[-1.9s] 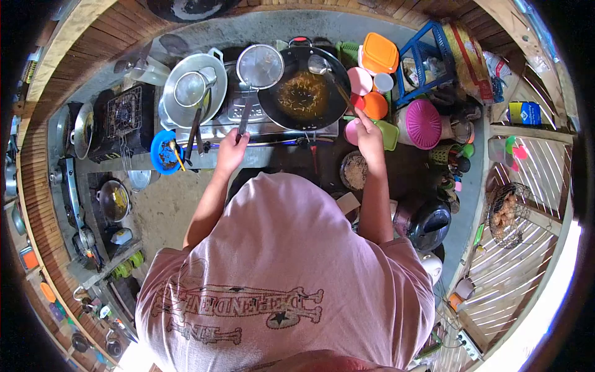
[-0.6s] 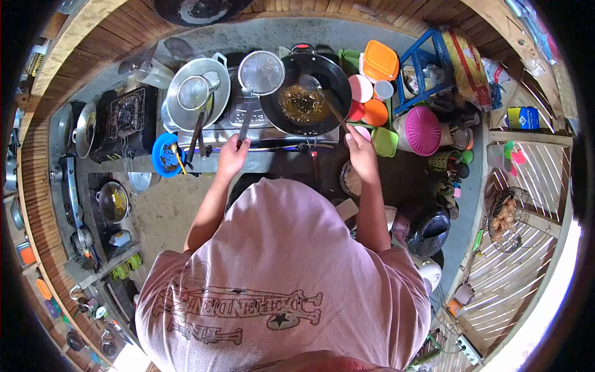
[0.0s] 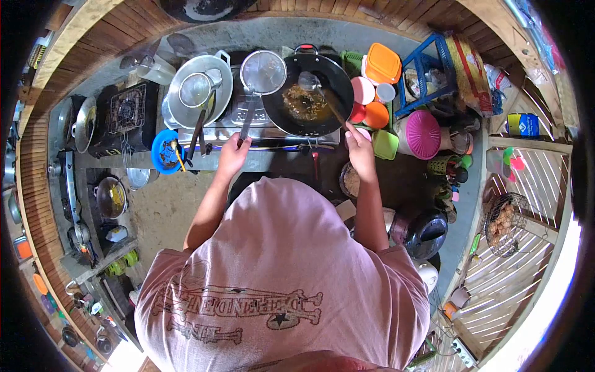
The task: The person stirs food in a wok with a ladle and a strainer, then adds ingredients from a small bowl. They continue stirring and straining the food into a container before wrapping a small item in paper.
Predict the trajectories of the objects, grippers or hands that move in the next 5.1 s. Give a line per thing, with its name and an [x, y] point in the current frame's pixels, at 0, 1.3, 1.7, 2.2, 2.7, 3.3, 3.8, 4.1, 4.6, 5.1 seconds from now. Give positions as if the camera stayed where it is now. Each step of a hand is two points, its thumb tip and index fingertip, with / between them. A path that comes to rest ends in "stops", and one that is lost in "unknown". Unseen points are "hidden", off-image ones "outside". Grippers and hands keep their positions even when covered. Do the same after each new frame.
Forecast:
metal ladle with brown handle: [324, 98] [330, 115] [321, 99] [320, 111] [336, 117] [312, 95] [315, 121] [331, 122] [325, 95] [313, 116]
right hand: [348, 130]/[348, 121] [352, 147]/[349, 132] [340, 125]/[335, 111] [339, 138]/[335, 124] [357, 149]/[355, 137] [330, 121]/[327, 108] [342, 151]/[336, 138] [357, 153]/[352, 140] [344, 124]/[342, 113] [335, 142]/[329, 129]

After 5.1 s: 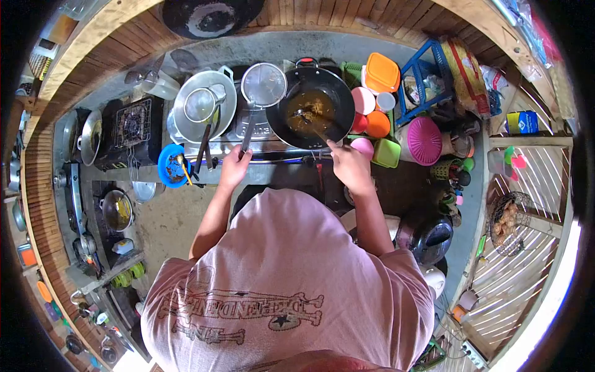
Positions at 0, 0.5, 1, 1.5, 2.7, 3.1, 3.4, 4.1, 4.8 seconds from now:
metal ladle with brown handle: [315, 128] [341, 137] [334, 112] [315, 125] [346, 115] [339, 105] [346, 109] [327, 108] [339, 110]
right hand: [338, 153]/[331, 140] [361, 162]/[355, 151] [351, 137]/[347, 126] [336, 151]/[329, 138] [361, 138]/[363, 132] [359, 141]/[357, 135] [365, 139]/[365, 132] [355, 139]/[353, 133] [357, 140]/[358, 135]

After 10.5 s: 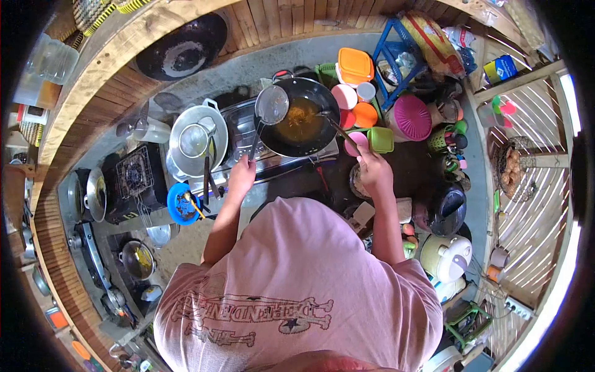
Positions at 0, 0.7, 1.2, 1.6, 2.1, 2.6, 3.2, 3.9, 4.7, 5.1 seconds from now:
metal mesh strainer with dark handle: [269, 113] [251, 102] [253, 106] [255, 101] [253, 98] [252, 97] [257, 98] [255, 100] [266, 96] [265, 96]
metal ladle with brown handle: [337, 127] [311, 126] [316, 146] [328, 134] [317, 118] [320, 122] stops
left hand: [254, 157]/[249, 159] [241, 147]/[238, 151] [241, 150]/[238, 153] [243, 146]/[240, 149] [242, 146]/[241, 148] [242, 144]/[239, 148] [243, 148]/[242, 149] [243, 152]/[245, 154] [253, 146]/[254, 149] [251, 146]/[252, 151]
right hand: [362, 155]/[361, 143] [326, 153]/[324, 142] [333, 177]/[332, 164] [342, 164]/[344, 152] [336, 142]/[338, 132] [341, 146]/[345, 135] [368, 155]/[373, 151] [362, 177]/[364, 177] [365, 181]/[366, 182] [369, 177]/[369, 180]

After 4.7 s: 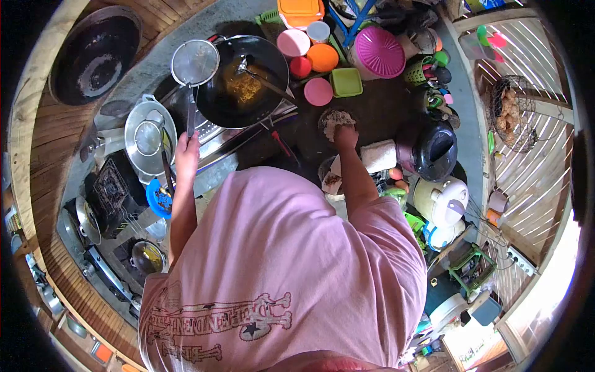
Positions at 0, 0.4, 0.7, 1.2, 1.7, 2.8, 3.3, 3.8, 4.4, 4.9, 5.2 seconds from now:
metal mesh strainer with dark handle: [194, 73] [194, 73] [198, 73] [195, 76] [195, 74] [178, 86] [176, 88] [176, 88] [175, 89] [174, 91] [171, 95]
metal ladle with brown handle: [265, 83] [265, 83] [265, 83] [265, 83] [265, 83] [265, 83] [261, 79] [256, 83] [260, 105] [266, 94] [262, 79]
handful of pale chopped ingredients: hidden hidden hidden hidden [349, 133] hidden hidden [208, 108] [208, 108] [208, 108] hidden
left hand: [195, 132]/[198, 133] [194, 132]/[198, 136] [196, 133]/[199, 134] [196, 137]/[199, 136] [197, 136]/[201, 134] [190, 145]/[192, 147] [188, 144]/[189, 144] [189, 144]/[189, 146] [189, 145]/[191, 143] [189, 146]/[189, 147] [188, 149]/[189, 150]
right hand: [337, 129]/[339, 129] [341, 125]/[341, 127] [336, 129]/[337, 127] [340, 127]/[341, 127] [350, 125]/[349, 122] [209, 72]/[203, 69] [296, 110]/[295, 91] [285, 106]/[282, 95] [293, 127]/[286, 113] [300, 119]/[295, 104] [288, 102]/[284, 88]

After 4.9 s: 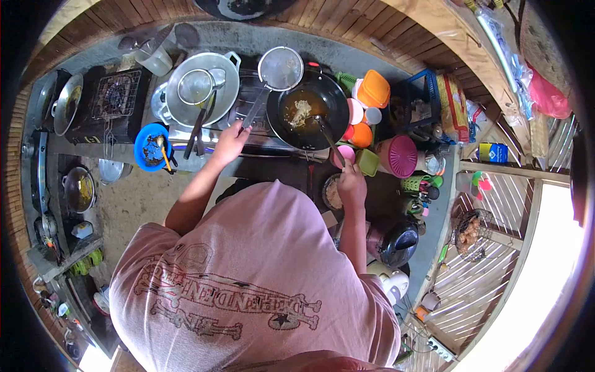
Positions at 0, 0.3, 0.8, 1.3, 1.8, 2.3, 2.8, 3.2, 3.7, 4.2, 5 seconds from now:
metal ladle with brown handle: [327, 136] [331, 123] [316, 118] [313, 146] [334, 153] [333, 125] [314, 119] [312, 140] [332, 149] [327, 117] [314, 142]
right hand: [346, 169]/[347, 157] [344, 153]/[347, 142] [328, 143]/[330, 133] [330, 170]/[330, 159] [349, 178]/[351, 164] [345, 152]/[346, 144] [327, 145]/[328, 136] [332, 166]/[330, 155] [350, 175]/[350, 164] [341, 145]/[342, 136] [334, 167]/[335, 158]

